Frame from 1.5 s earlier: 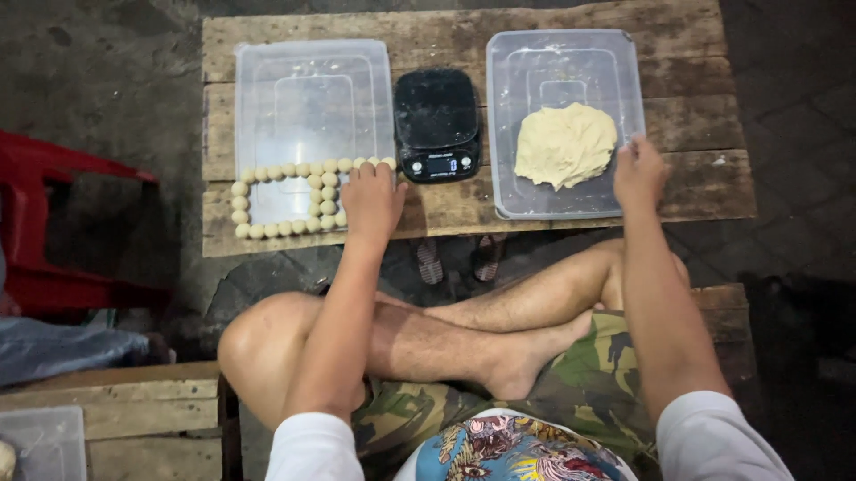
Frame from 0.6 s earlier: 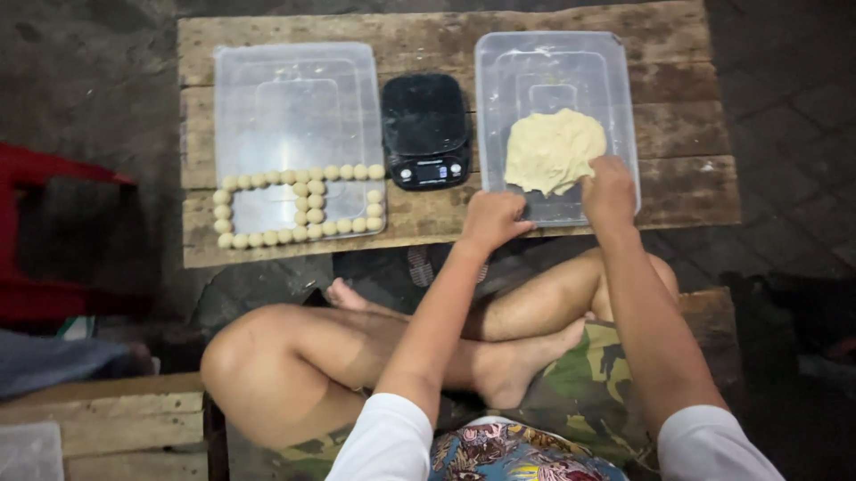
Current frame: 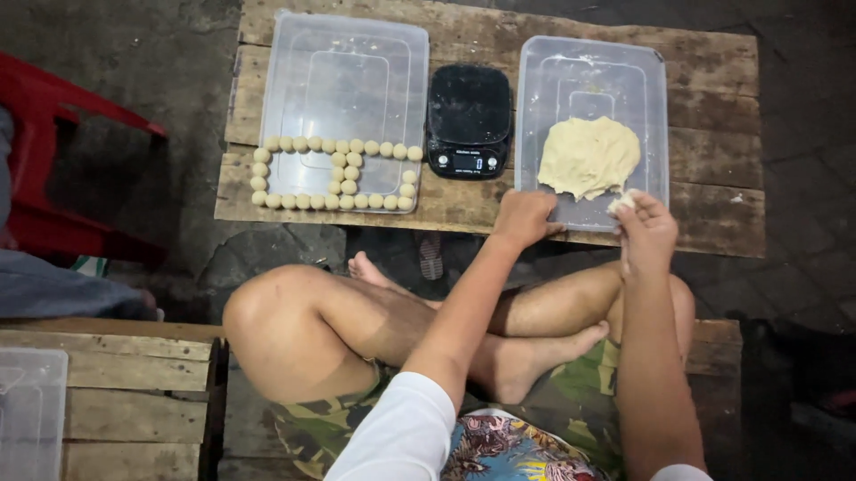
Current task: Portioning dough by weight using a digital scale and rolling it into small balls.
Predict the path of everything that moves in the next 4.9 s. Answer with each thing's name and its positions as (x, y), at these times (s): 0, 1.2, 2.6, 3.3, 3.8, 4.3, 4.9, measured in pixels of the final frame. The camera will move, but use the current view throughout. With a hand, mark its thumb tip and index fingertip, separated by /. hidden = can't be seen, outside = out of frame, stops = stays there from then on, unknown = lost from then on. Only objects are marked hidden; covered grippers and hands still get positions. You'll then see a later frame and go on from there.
small dough ball: (621, 204) (507, 285) hidden (460, 108) stops
tiny pinch of dough: hidden hidden hidden (611, 190) (517, 133) hidden hidden
left hand: (565, 225)/(545, 214) (486, 249)/(519, 233) (467, 118)/(462, 102) (546, 226)/(538, 219) (552, 226)/(541, 223) (550, 215)/(541, 224) (545, 222)/(541, 220)
right hand: (621, 206)/(636, 195) (515, 297)/(544, 209) (594, 194)/(612, 177) (605, 196)/(615, 192) (527, 129)/(524, 136) (464, 115)/(477, 108) (603, 191)/(629, 167)

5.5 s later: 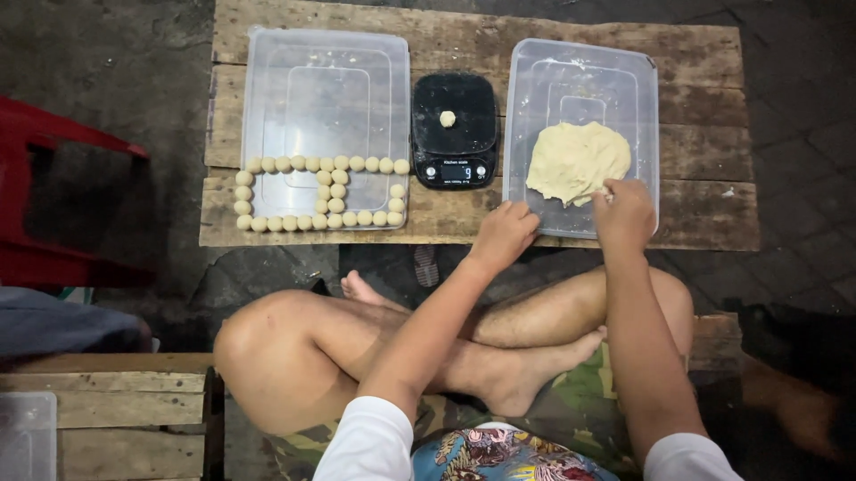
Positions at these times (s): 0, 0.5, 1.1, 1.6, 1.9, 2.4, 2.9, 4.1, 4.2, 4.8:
left hand: (534, 230)/(527, 230) (528, 228)/(525, 230) (541, 231)/(526, 231) (538, 222)/(534, 209) (540, 226)/(530, 225) (537, 227)/(528, 225) (466, 112)/(458, 87) (507, 279)/(513, 237) (509, 278)/(515, 241) (480, 279)/(499, 248)
right hand: (594, 197)/(606, 187) (572, 189)/(580, 184) (482, 114)/(477, 116) (463, 103)/(475, 105) (548, 174)/(560, 176) (558, 218)/(566, 218) (552, 212)/(557, 209) (500, 403)/(511, 273) (506, 359)/(534, 249) (451, 340)/(484, 251)

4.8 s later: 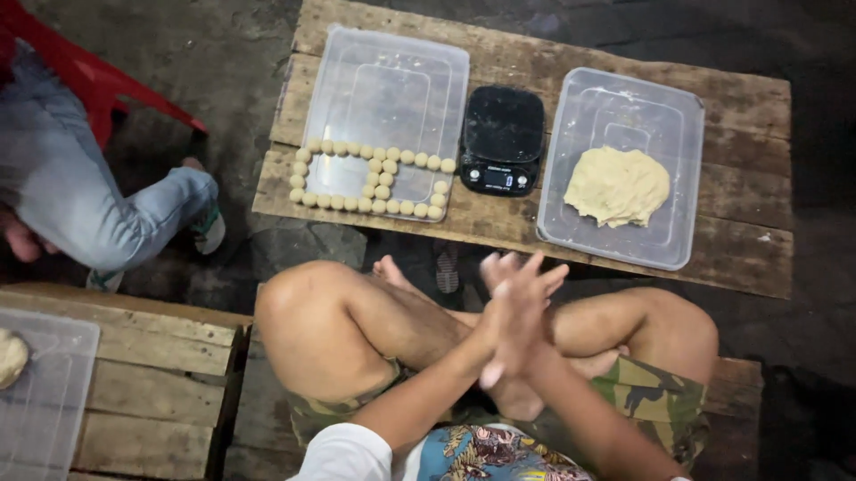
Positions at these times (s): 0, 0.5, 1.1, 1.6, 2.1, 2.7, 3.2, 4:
left hand: (514, 282)/(534, 258) (500, 262)/(523, 235) (538, 253)/(551, 234) (518, 266)/(545, 235) (549, 283)/(574, 258) (543, 285)/(556, 258) (526, 279)/(546, 270) (447, 160)/(454, 162)
right hand: (484, 328)/(526, 250) (502, 320)/(535, 253) (519, 298)/(564, 248) (533, 316)/(590, 254) (517, 359)/(557, 281) (506, 364)/(531, 294) (524, 291)/(557, 245) (664, 271)/(689, 238)

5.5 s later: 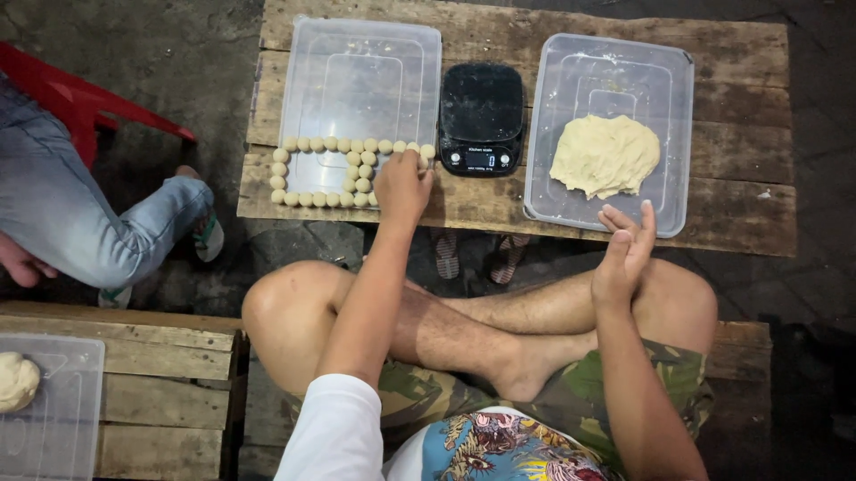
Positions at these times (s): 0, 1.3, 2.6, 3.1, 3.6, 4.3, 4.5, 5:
left hand: (430, 173)/(416, 169) (485, 221)/(486, 185) (551, 214)/(542, 220) (554, 214)/(545, 218) (554, 225)/(545, 221) (554, 229)/(546, 223) (553, 231)/(546, 224) (553, 220)/(546, 221)
right hand: (625, 234)/(650, 203) (624, 220)/(662, 188) (612, 200)/(636, 191) (614, 197)/(631, 194) (610, 200)/(631, 178) (609, 207)/(627, 188) (609, 204)/(619, 184) (616, 201)/(620, 193)

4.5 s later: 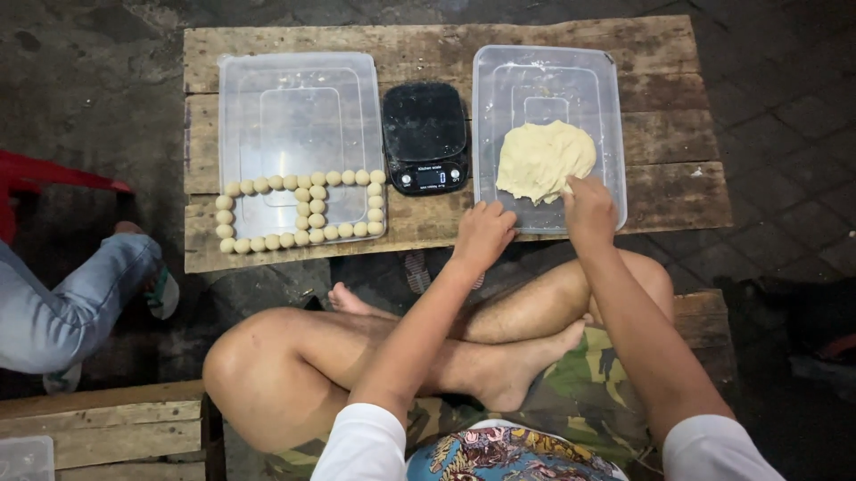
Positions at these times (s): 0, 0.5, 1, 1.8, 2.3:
ragged piece of dough: (567, 187) (565, 199) (442, 126) (422, 129) (422, 129)
left hand: (514, 232)/(506, 226) (512, 222)/(506, 223) (519, 225)/(509, 221) (519, 218)/(508, 218) (508, 212)/(492, 212)
right hand: (561, 199)/(567, 178) (568, 195)/(569, 188) (451, 129)/(447, 126) (539, 180)/(541, 148) (588, 183)/(595, 164)

